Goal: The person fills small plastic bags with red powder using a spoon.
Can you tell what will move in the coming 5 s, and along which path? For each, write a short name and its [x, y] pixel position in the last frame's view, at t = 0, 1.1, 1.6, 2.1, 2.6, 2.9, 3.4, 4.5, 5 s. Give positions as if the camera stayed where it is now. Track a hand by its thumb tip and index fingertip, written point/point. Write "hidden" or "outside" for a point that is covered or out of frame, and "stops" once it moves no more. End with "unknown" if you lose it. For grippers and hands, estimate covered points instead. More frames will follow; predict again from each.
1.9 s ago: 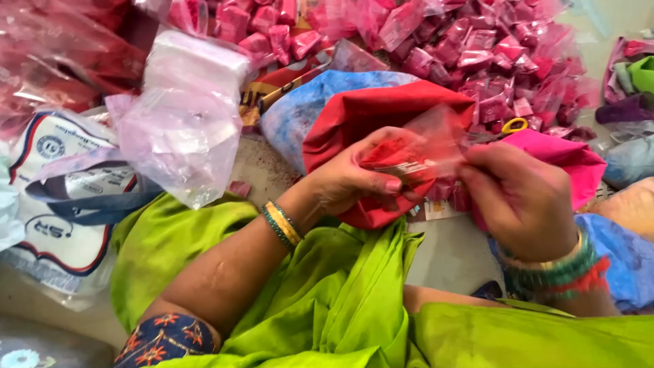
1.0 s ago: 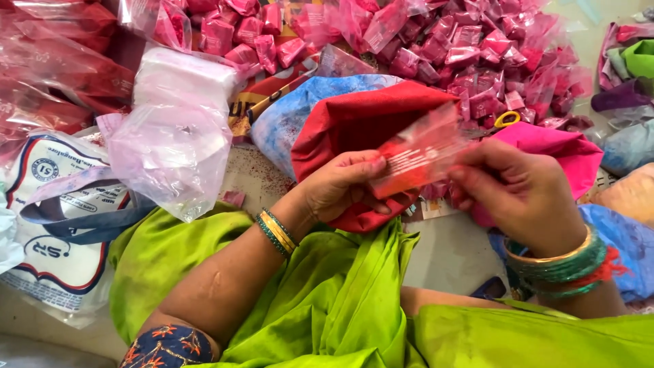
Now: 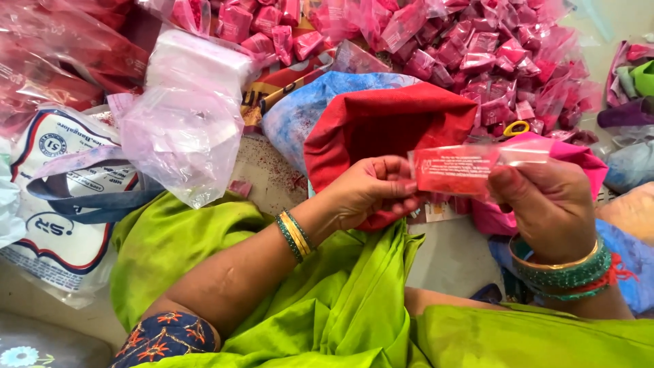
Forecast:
small clear plastic bag with white print: [472, 170] [431, 208] [413, 185] [359, 112] [353, 98] [345, 102] [356, 97] [396, 141] [374, 109]
metal spoon: hidden hidden hidden hidden hidden hidden [405, 178] [442, 144] [432, 132]
left hand: [410, 185]/[415, 176] [410, 237]/[443, 195] [408, 236]/[424, 195] [329, 120]/[388, 115] [362, 151]/[369, 97] [293, 86]/[370, 83] [358, 143]/[365, 93] [378, 191]/[401, 134] [366, 147]/[393, 111]
right hand: [497, 175]/[485, 180] [465, 221]/[458, 200] [476, 218]/[455, 178] [429, 193]/[420, 176] [394, 208]/[393, 196] [383, 215]/[374, 202] [413, 177]/[419, 176] [501, 154]/[515, 160] [484, 167]/[493, 168]

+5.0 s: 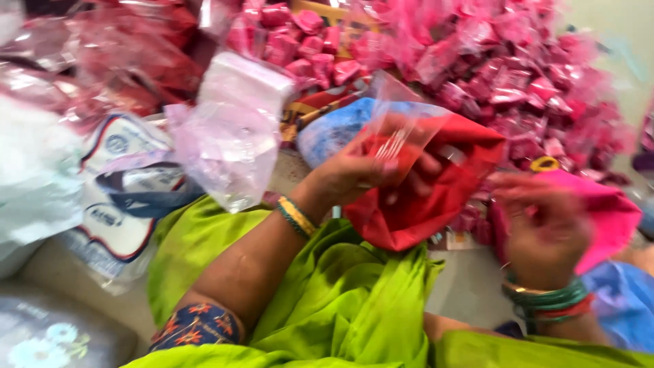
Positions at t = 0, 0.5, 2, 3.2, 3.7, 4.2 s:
small clear plastic bag with white print: [399, 131] [338, 72] hidden hidden hidden hidden
small clear plastic bag: hidden hidden hidden [399, 160] [438, 187] [446, 195]
left hand: [389, 166]/[416, 134] [327, 97]/[327, 93] [234, 149]/[233, 140] [371, 161]/[386, 159] [413, 182]/[417, 181] [418, 181]/[410, 186]
right hand: [503, 192]/[512, 194] [420, 217]/[417, 198] [433, 218]/[424, 205] [472, 217]/[465, 151] [488, 187]/[486, 188] [502, 191]/[489, 201]

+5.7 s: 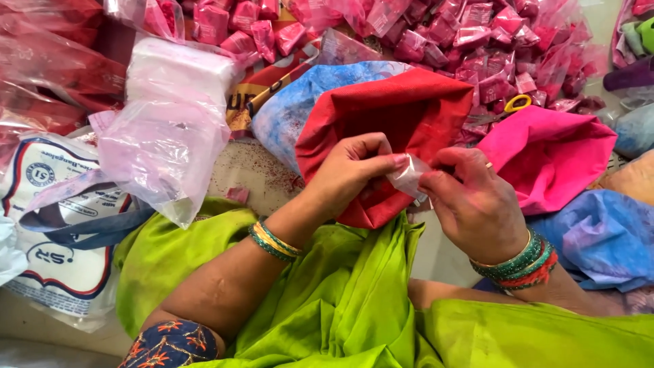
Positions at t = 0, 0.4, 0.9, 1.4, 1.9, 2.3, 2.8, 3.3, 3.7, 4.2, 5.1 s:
small clear plastic bag: [409, 176] [407, 206] [400, 215] [405, 167] [407, 150] [367, 157] [342, 144] [309, 109] [298, 111] stops
left hand: [402, 159]/[386, 170] [407, 186]/[398, 187] [407, 191]/[409, 190] [399, 169]/[395, 159] [427, 223]/[432, 197] [387, 164]/[371, 121] [348, 123]/[315, 90] [290, 79]/[315, 77] [273, 79]/[298, 75] stops
right hand: [429, 193]/[426, 178] [426, 203]/[417, 190] [424, 229]/[421, 218] [413, 210]/[414, 178] [410, 210]/[388, 168] [370, 241]/[354, 174] [407, 197]/[390, 173] [385, 189]/[374, 172] [362, 191]/[350, 180] [366, 193]/[357, 181] [389, 145]/[397, 142]

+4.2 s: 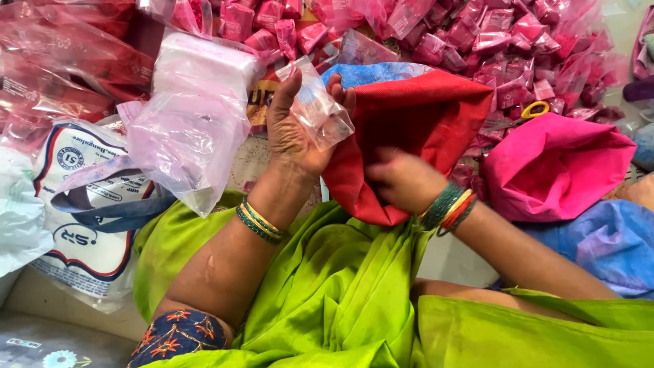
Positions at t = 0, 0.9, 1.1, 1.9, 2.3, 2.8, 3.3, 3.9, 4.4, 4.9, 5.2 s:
small clear plastic bag: [316, 103] [318, 103] [318, 103] [329, 107] [339, 111] [331, 113] [333, 114] [334, 112] [338, 113] [331, 109] [328, 109]
metal spoon: hidden hidden hidden [434, 150] [418, 134] [439, 127] [425, 149] [414, 165] [425, 132] [359, 141] [435, 126]
left hand: [293, 71]/[319, 72] [293, 73]/[322, 72] [293, 72]/[322, 71] [313, 83]/[308, 82] [328, 87]/[304, 85] [314, 88]/[316, 86] [315, 90]/[323, 90] [314, 87]/[322, 85] [318, 87]/[327, 88] [304, 86]/[326, 88] [305, 87]/[323, 87]
right hand: [380, 190]/[371, 177] [405, 142]/[413, 139] [401, 150]/[412, 148] [489, 144]/[497, 146] [472, 130]/[482, 131] [475, 170]/[486, 173] [398, 167]/[404, 161] [458, 153]/[466, 154] [482, 121]/[493, 123] [383, 185]/[393, 191] [453, 152]/[455, 146]

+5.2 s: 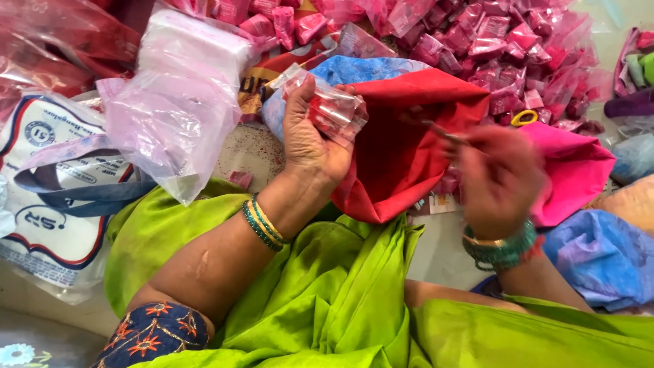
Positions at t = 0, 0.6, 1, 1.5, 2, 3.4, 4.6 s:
small clear plastic bag: [327, 105] [328, 106] [336, 108] [348, 126] [344, 128] [341, 124] [333, 117]
metal spoon: [437, 130] [420, 157] [412, 169] [442, 150] [362, 155] [406, 174] [423, 142]
left hand: [306, 81]/[323, 82] [307, 83]/[320, 84] [318, 86]/[342, 88] [334, 103]/[358, 105] [332, 104]/[346, 110] [325, 100]/[340, 107] [323, 103]/[342, 102]
right hand: [453, 156]/[456, 151] [408, 167]/[415, 168] [455, 163]/[459, 164] [505, 144]/[509, 144] [393, 198]/[396, 197] [445, 167]/[452, 166] [446, 194]/[456, 200]

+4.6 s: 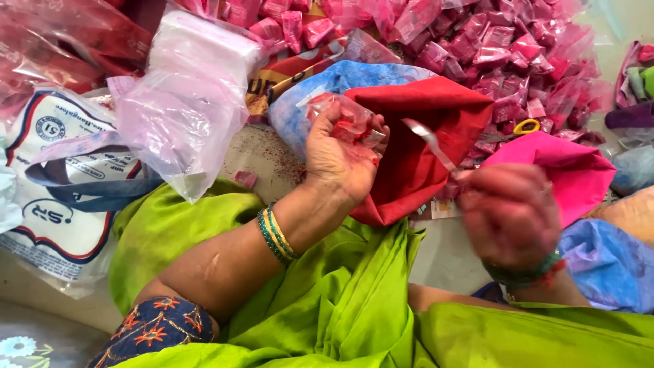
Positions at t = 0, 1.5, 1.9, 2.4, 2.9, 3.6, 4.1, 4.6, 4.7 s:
small clear plastic bag: [342, 119] [347, 120] [343, 119] [361, 126] [369, 128] [379, 134] [409, 132] [465, 129] [468, 132]
metal spoon: [434, 146] [436, 141] [418, 152] hidden hidden hidden hidden hidden hidden
left hand: [333, 104]/[351, 104] [338, 104]/[351, 106] [331, 103]/[351, 105] [350, 111]/[374, 121] [381, 129]/[409, 135] [403, 147]/[424, 165] [414, 151]/[410, 164] [402, 123]/[413, 131] [404, 120]/[427, 120]
right hand: [455, 198]/[465, 204] [484, 145]/[502, 145] [441, 202]/[449, 209] [432, 177]/[411, 160] [421, 187]/[401, 155] [450, 174]/[426, 146] [479, 132]/[460, 117] [506, 138]/[514, 122] [505, 139]/[515, 127]

